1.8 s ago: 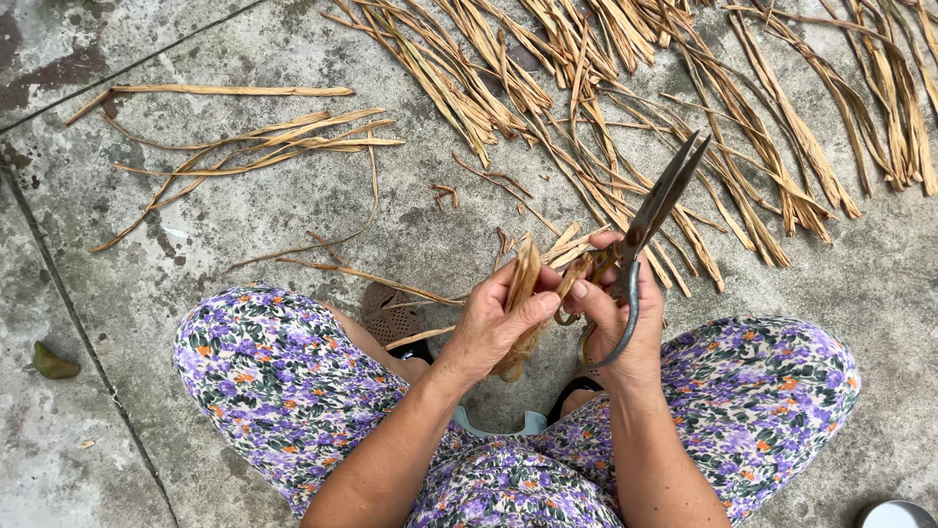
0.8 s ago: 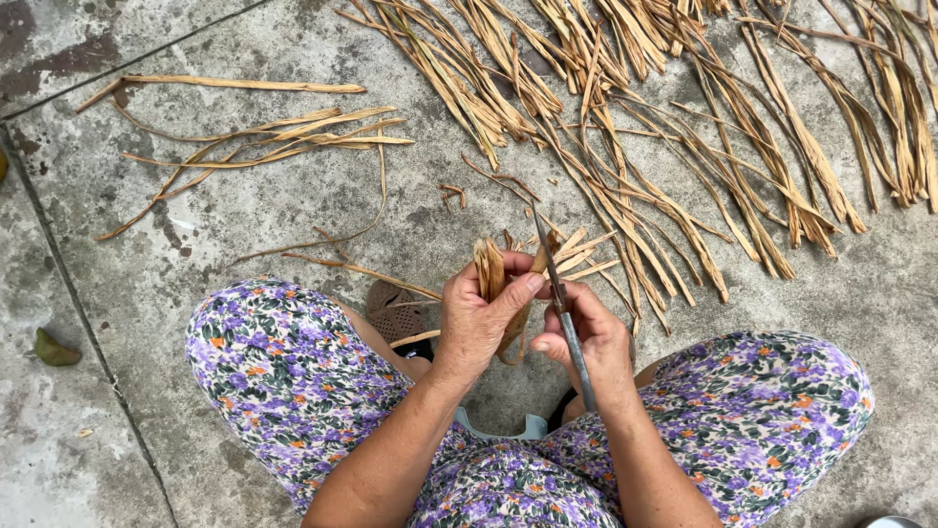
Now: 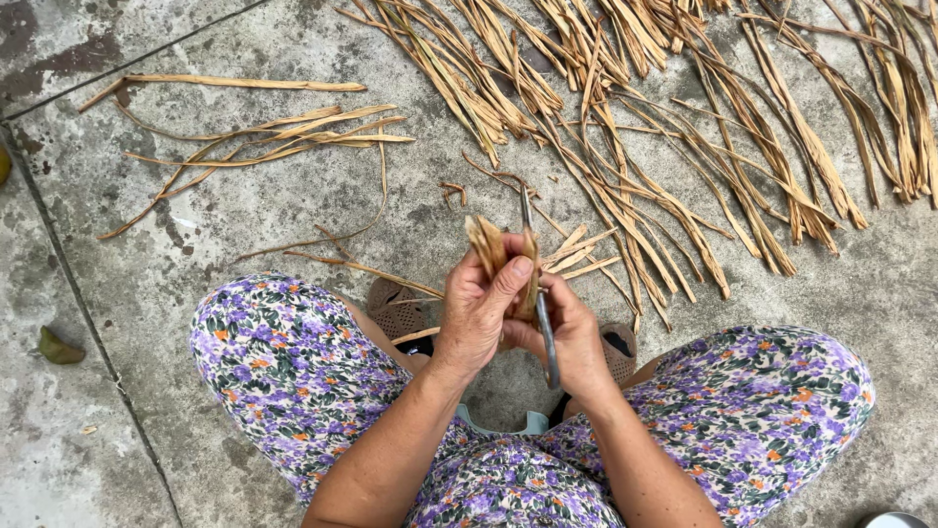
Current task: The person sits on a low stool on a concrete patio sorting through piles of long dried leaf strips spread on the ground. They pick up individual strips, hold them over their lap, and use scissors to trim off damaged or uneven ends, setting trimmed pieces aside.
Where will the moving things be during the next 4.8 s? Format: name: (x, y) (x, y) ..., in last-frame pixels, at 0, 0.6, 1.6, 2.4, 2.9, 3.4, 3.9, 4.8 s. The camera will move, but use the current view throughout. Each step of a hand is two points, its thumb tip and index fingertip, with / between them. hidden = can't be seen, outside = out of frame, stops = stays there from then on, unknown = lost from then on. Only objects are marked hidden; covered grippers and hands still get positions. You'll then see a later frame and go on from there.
large metal scissors: (536, 286) (676, 280) (664, 274) (577, 266) (593, 255) (544, 262) (559, 249) (584, 252)
small bunch of dried leaf strips: (516, 290) (594, 309) (424, 282) (464, 292) (406, 271) (375, 271) (348, 263) (234, 119)
left hand: (522, 259)/(528, 243) (508, 234)/(543, 229) (413, 207)/(436, 175) (494, 299)/(506, 273) (431, 254)/(461, 234) (373, 267)/(430, 249) (345, 250)/(403, 227) (35, 81)/outside
right hand: (500, 322)/(516, 275) (605, 316)/(626, 273) (624, 299)/(654, 255) (556, 328)/(562, 260) (571, 295)/(568, 256) (564, 278)/(516, 258) (578, 260)/(535, 254) (591, 262)/(561, 255)

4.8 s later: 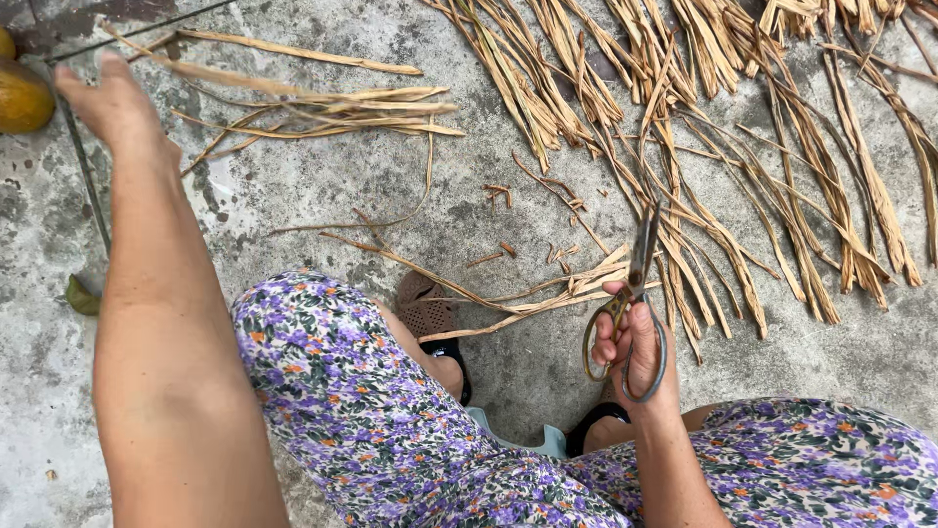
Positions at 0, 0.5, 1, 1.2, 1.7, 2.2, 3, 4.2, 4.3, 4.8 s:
large metal scissors: (635, 290) (735, 303) (755, 333) (744, 329) (689, 297) (609, 314) (625, 326) (615, 323) (615, 323) (600, 307)
small bunch of dried leaf strips: (293, 100) (315, 116) stops
dried leaf strip with thin dark tail: hidden hidden (518, 307) (544, 263) (635, 302) (571, 295) (582, 291) (576, 341) (572, 342) (584, 311)
left hand: (107, 42)/(55, 51) (446, 173)/(445, 156) (527, 309)/(533, 292) (537, 278)/(539, 275) (581, 353)/(596, 352) (576, 257)/(582, 223) (583, 273)/(594, 264) (601, 298)/(601, 286) stops
right hand: (643, 304)/(607, 288) (754, 319)/(715, 292) (769, 349)/(734, 320) (726, 337)/(718, 314) (638, 297)/(669, 276) (562, 341)/(585, 304) (580, 351)/(616, 295) (570, 359)/(618, 305) (572, 357)/(612, 305) (566, 330)/(590, 289)

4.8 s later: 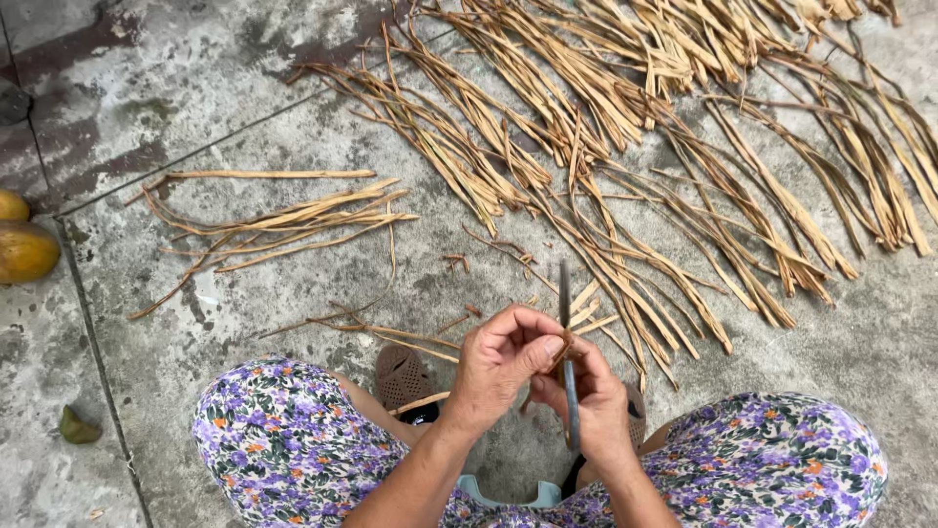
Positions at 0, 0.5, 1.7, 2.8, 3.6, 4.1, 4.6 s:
large metal scissors: (567, 352) (593, 383) (587, 344) (645, 305) (719, 351) (700, 359) (660, 332)
dried leaf strip with thin dark tail: (554, 359) (534, 367) (477, 327) (636, 305) (288, 244) stops
long pale dried leaf strip: hidden hidden hidden hidden (513, 368) (513, 368) (493, 361)
left hand: (551, 343)/(553, 333) (522, 292)/(539, 285) (497, 326)/(510, 312) (577, 373)/(582, 359) (468, 295)/(463, 293) (508, 374)/(505, 361) (528, 349)/(522, 343)
right hand: (538, 381)/(554, 336) (547, 408)/(556, 361) (563, 390)/(571, 340) (601, 335)/(616, 305) (673, 352)/(697, 334) (659, 360)/(675, 344) (623, 343)/(636, 325)

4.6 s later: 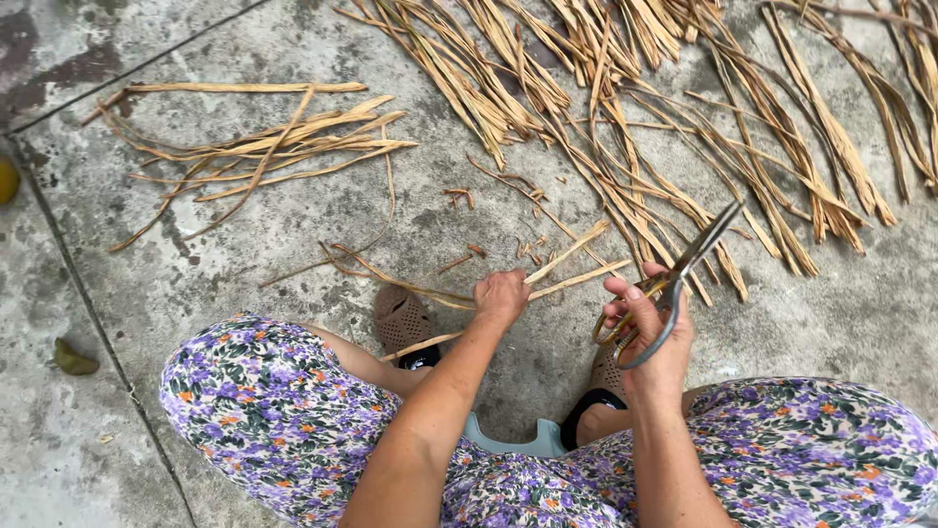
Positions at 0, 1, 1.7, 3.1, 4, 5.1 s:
large metal scissors: (674, 279) (608, 262) (595, 300) (597, 245) (578, 252) (586, 268)
long pale dried leaf strip: (491, 298) (564, 286) (561, 326) (548, 296) (543, 303) (467, 225)
left hand: (528, 287)/(522, 280) (520, 300)/(524, 268) (578, 271)/(587, 256) (557, 224)/(545, 200) (545, 226)/(531, 212) (413, 145)/(420, 122)
right hand: (632, 290)/(648, 269) (565, 286)/(587, 253) (555, 334)/(572, 290) (549, 297)/(597, 207) (540, 295)/(584, 230) (553, 305)/(550, 272)

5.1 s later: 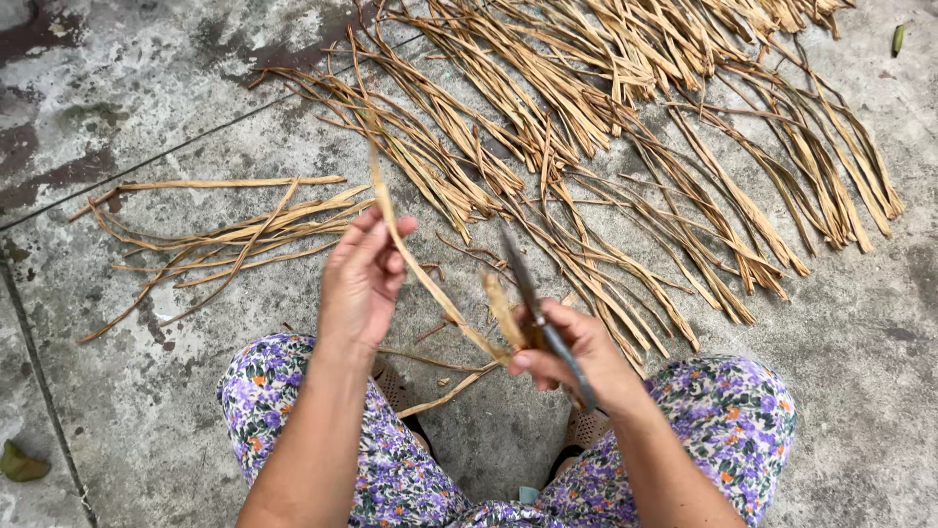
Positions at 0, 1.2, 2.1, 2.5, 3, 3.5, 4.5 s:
large metal scissors: (538, 320) (609, 259) (589, 272) (625, 267) (650, 278) (654, 275) (566, 322)
long pale dried leaf strip: (432, 289) (446, 291) (237, 205) (318, 251) stops
long brownish dried leaf strip: hidden (475, 362) (475, 362) (475, 362) (475, 362) (486, 331) (542, 370)
left hand: (384, 225)/(390, 207) (407, 317)/(420, 301) (65, 203)/(25, 194) (393, 251)/(392, 232) (497, 365)/(493, 358) (529, 304)/(531, 297) (514, 270)/(516, 257)
right hand: (512, 355)/(508, 327) (600, 290)/(584, 257) (584, 296)/(569, 277) (617, 289)/(602, 269) (635, 293)/(626, 278) (624, 290)/(633, 272) (538, 367)/(539, 321)

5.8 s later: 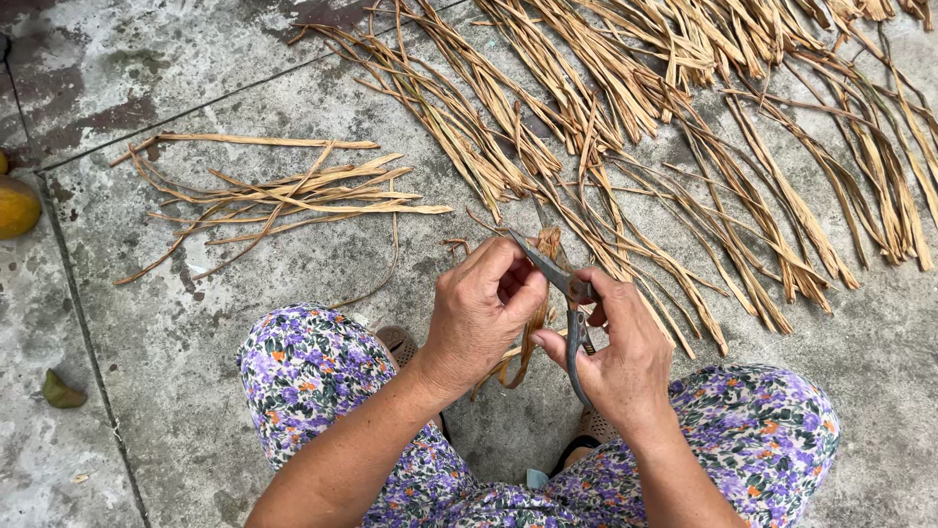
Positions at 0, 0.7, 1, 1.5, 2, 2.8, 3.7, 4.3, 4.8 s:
large metal scissors: (575, 293) (573, 294) (564, 300) (561, 304) (751, 270) (504, 383) (545, 288) (554, 279) (585, 279)
long brownish dried leaf strip: (528, 334) (547, 323) (534, 326) (522, 318) (623, 309) (396, 268) (412, 292) (347, 277) (170, 159)
left hand: (544, 274)/(529, 269) (548, 281)/(542, 265) (538, 283)/(532, 267) (525, 263)/(524, 249) (550, 289)/(581, 306) (385, 178)/(385, 146) (445, 275)/(464, 249) (361, 222)/(372, 219) (40, 120)/outside
right hand: (530, 339)/(582, 270) (533, 336)/(580, 277) (530, 340)/(570, 283) (523, 336)/(537, 289) (670, 310)/(691, 266) (501, 409)/(496, 374) (531, 316)/(526, 289) (541, 290)/(531, 291) (574, 286)/(561, 284)

